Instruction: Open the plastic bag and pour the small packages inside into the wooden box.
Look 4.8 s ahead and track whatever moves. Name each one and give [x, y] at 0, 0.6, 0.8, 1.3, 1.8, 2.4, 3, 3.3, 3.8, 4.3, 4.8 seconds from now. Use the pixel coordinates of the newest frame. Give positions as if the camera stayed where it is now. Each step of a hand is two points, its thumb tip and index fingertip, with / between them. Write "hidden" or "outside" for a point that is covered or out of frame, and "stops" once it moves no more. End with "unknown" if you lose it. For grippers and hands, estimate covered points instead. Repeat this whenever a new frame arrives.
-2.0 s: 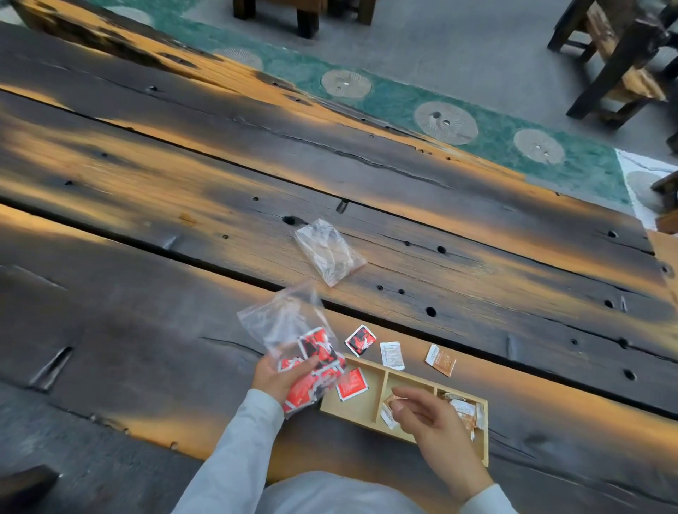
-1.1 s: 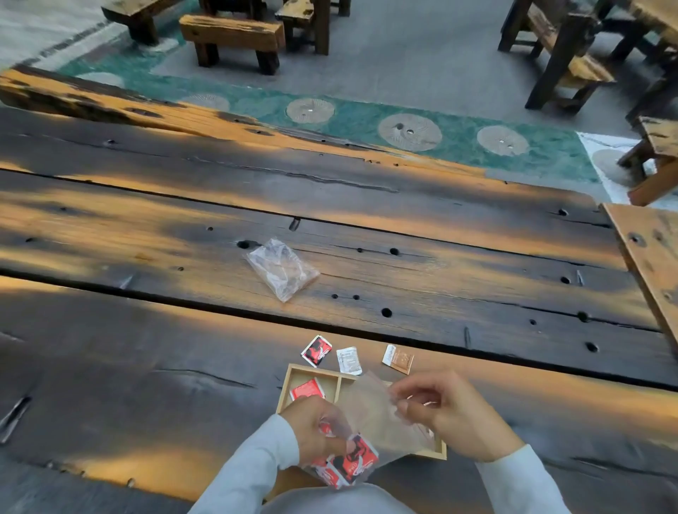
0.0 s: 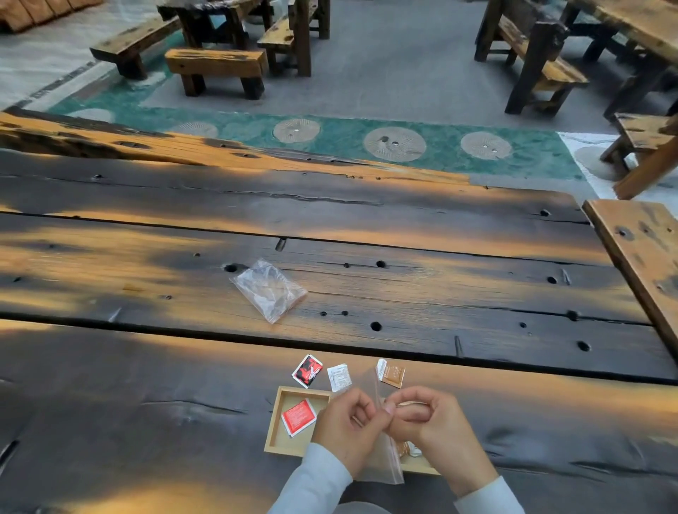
clear zip bag with red seal line: [381, 443] [383, 452] [377, 443] [378, 412] [426, 419] [365, 421] [350, 425] stops
bunch of red packets: hidden hidden hidden [362, 408] [438, 430] [399, 433] [383, 429] [379, 427] [376, 428] [368, 424] [361, 424]
left hand: [394, 407]/[374, 423] [368, 413]/[369, 423] [380, 412]/[370, 428] [342, 390]/[339, 405] [391, 372]/[383, 389] [318, 392]/[318, 407] [300, 414]/[301, 417] stops
right hand: [385, 428]/[387, 412] [383, 433]/[385, 415] [379, 432]/[381, 418] [424, 412]/[418, 396] [446, 381]/[407, 392] [399, 405]/[382, 403] [397, 395]/[377, 392] [400, 394]/[378, 398] [401, 396]/[376, 402] [402, 399]/[383, 392] [402, 400]/[382, 392]

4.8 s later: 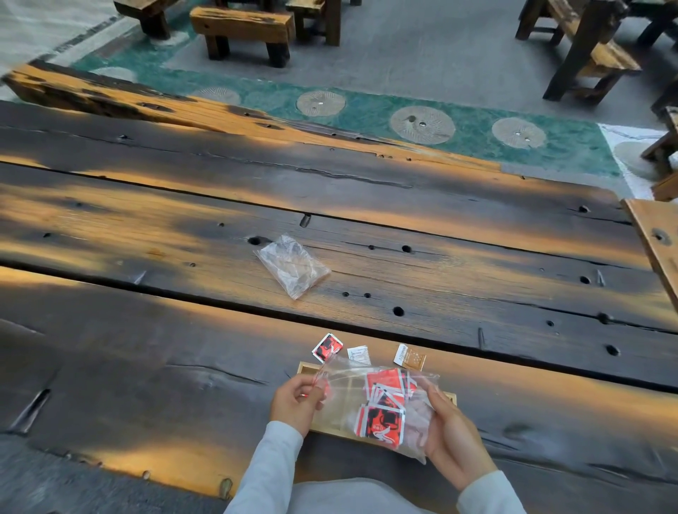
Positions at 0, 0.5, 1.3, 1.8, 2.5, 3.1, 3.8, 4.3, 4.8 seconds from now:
bunch of red packets: [386, 407] [375, 403] [361, 401] [361, 400] [347, 398] [338, 396] [332, 397] [322, 395] [323, 397]
left hand: [323, 387]/[323, 389] [322, 392]/[323, 391] [321, 393]/[323, 390] [321, 390]/[321, 389] [319, 387]/[320, 388] [315, 389]/[318, 388] [314, 390]/[315, 389] [314, 392]/[313, 392] [314, 391]/[308, 386]
right hand: [429, 388]/[408, 378] [428, 388]/[409, 383] [428, 396]/[409, 390] [429, 393]/[409, 386] [425, 388]/[404, 380] [421, 389]/[399, 379] [420, 390]/[398, 381] [409, 383]/[389, 375] [418, 387]/[398, 383]

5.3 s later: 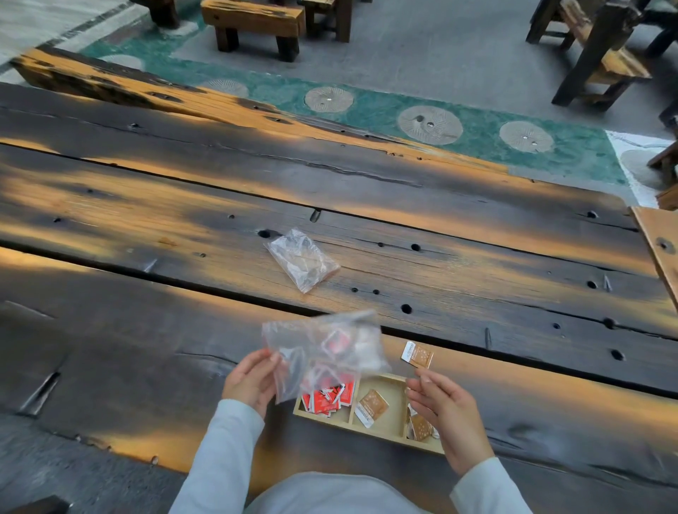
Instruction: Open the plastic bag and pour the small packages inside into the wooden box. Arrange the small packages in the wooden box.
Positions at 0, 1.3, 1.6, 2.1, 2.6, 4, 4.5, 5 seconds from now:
clear zip bag with red seal line: [323, 350] [270, 326] stops
left hand: [277, 361]/[273, 352] [320, 376]/[318, 368] [324, 367]/[322, 363] [337, 334]/[333, 328] [334, 336]/[335, 327] [333, 343]/[337, 337] [355, 338]/[355, 335] [360, 344]/[365, 337]
right hand: [423, 381]/[415, 373] [373, 367]/[365, 364] [354, 348]/[352, 348] [347, 338]/[351, 336] [342, 340]/[345, 340] [376, 362]/[372, 357] [383, 348]/[380, 345] [372, 351]/[373, 353]

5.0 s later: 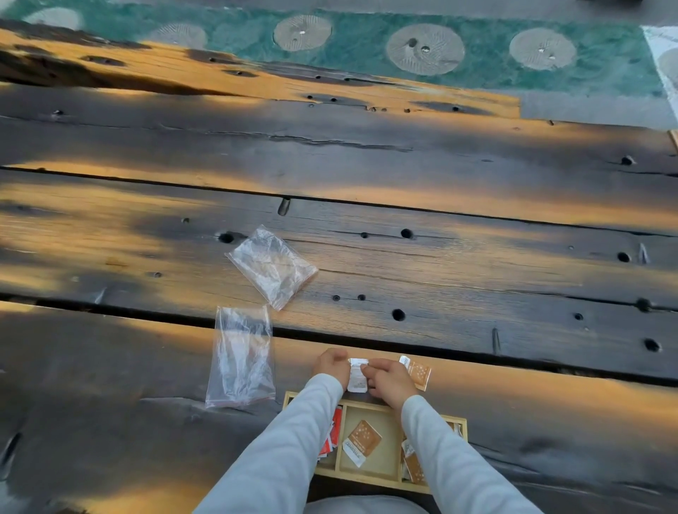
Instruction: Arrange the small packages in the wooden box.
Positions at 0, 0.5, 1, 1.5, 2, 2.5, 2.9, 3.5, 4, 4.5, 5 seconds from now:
white packet: [358, 375] [366, 373] [372, 411] [367, 440] stops
brown and white packet: [416, 373] [416, 373] [416, 373] [416, 373] [416, 373] [413, 371] [412, 372] [421, 375] [422, 407] [427, 444] [422, 448]
left hand: [345, 367]/[351, 358] [354, 367]/[356, 358] [359, 405]/[362, 399] [348, 431]/[358, 424] [369, 393]/[382, 390] [397, 368]/[401, 361] [404, 365]/[407, 356] [419, 374]/[420, 359] [414, 429]/[415, 408] [421, 469]/[422, 452] [407, 478]/[403, 462]
right hand: [359, 373]/[363, 370] [372, 371]/[370, 369] [387, 417]/[381, 416] [386, 437]/[379, 436] [418, 410]/[411, 407] [437, 381]/[432, 376] [427, 368]/[425, 366] [430, 375]/[422, 371] [436, 421]/[432, 416] [456, 476]/[453, 460] [471, 483]/[466, 477]

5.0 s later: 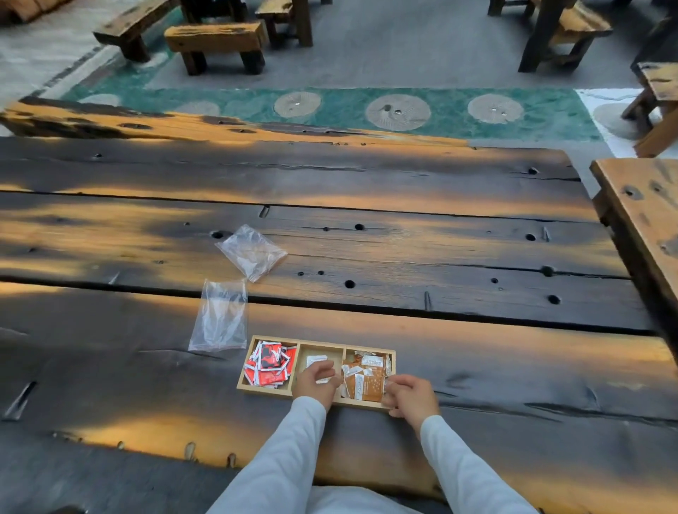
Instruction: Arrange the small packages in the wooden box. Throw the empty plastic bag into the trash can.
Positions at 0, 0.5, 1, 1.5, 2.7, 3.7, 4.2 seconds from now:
clear zip bag with red seal line: [219, 316] [219, 316] [227, 310] [200, 315] [249, 257] [203, 247] [179, 276]
crumpled clear plastic bag: [251, 252] [251, 252] [251, 252] [251, 252] [244, 248] [194, 243] [168, 271]
left hand: [340, 382]/[336, 369] [225, 361]/[221, 353] [212, 328]/[196, 320] [180, 337]/[181, 328] [234, 258]/[233, 256] [151, 271]/[143, 222] [134, 261]/[145, 268]
right hand: [391, 388]/[388, 384] [352, 354]/[343, 360] [277, 336]/[273, 343] [219, 307]/[223, 314] [252, 249]/[260, 255] [207, 238]/[207, 238] [165, 252]/[174, 260]

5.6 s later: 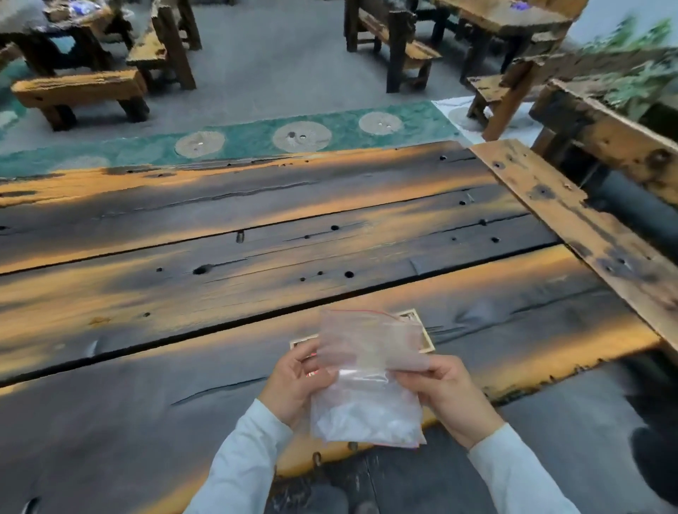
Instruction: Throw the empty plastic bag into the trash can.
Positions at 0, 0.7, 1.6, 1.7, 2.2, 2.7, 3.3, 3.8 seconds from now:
clear zip bag with red seal line: [369, 379] [523, 386] [590, 452] [615, 472] outside outside outside outside
crumpled clear plastic bag: [369, 382] [521, 390] [588, 453] [613, 473] outside outside outside outside
left hand: [338, 376]/[343, 347] [507, 311]/[511, 345] [563, 435]/[591, 427] [589, 451]/[621, 443] outside outside outside outside
right hand: [390, 377]/[384, 367] [593, 435]/[563, 406] [617, 485]/[612, 461] [640, 513]/[641, 488] outside outside outside outside

